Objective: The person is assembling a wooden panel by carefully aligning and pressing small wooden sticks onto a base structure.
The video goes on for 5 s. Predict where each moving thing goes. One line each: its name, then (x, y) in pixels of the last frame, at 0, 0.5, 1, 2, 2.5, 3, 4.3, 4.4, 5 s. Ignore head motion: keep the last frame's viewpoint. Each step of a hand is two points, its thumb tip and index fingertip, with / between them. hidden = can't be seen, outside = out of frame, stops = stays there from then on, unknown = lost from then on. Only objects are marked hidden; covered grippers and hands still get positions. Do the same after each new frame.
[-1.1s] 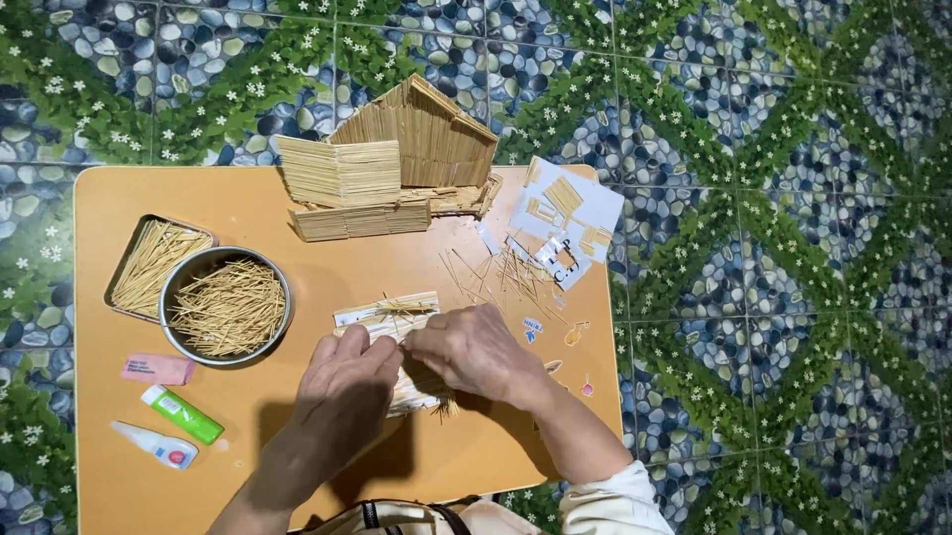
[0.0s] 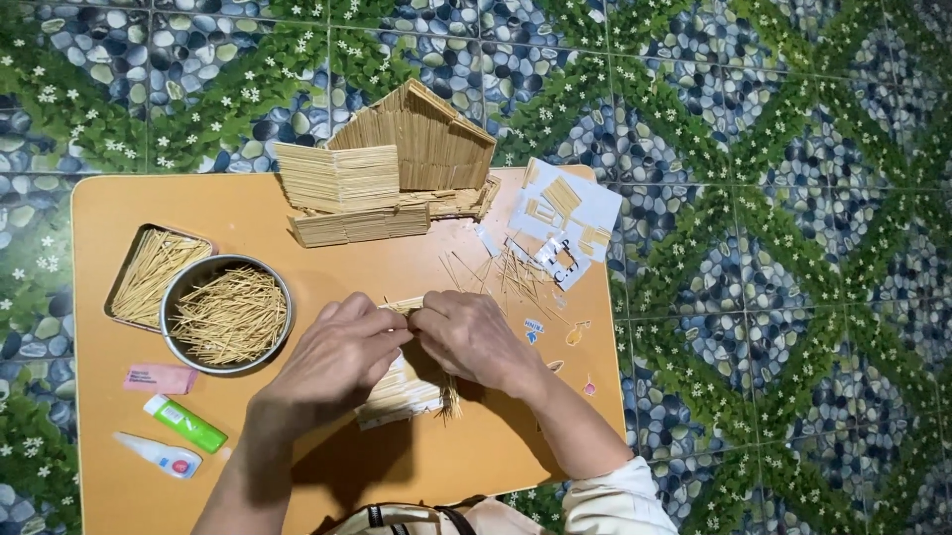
left hand: (395, 349)/(404, 350) (377, 310)/(389, 302) (378, 312)/(382, 314) (372, 328)/(373, 317) (378, 328)/(374, 318) (378, 324)/(375, 321) (396, 318)/(397, 314) stops
right hand: (424, 330)/(423, 336) (425, 312)/(424, 315) (425, 318)/(424, 318) (429, 318)/(425, 307) (433, 318)/(426, 310) (411, 328)/(412, 312) (422, 322)/(415, 316) (423, 321)/(415, 316) (422, 324)/(424, 322)

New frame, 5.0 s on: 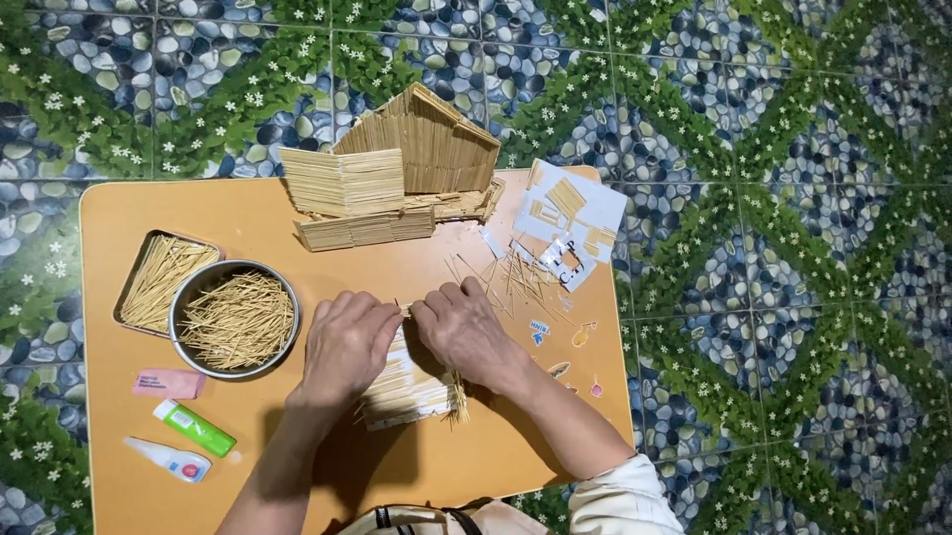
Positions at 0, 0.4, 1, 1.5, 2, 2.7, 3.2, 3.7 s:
left hand: (398, 320)/(396, 319) (398, 321)/(396, 318) (393, 319)/(396, 314) (387, 327)/(385, 318) (366, 322)/(369, 326) (389, 315)/(397, 317) (389, 324)/(408, 312) (364, 314)/(386, 297)

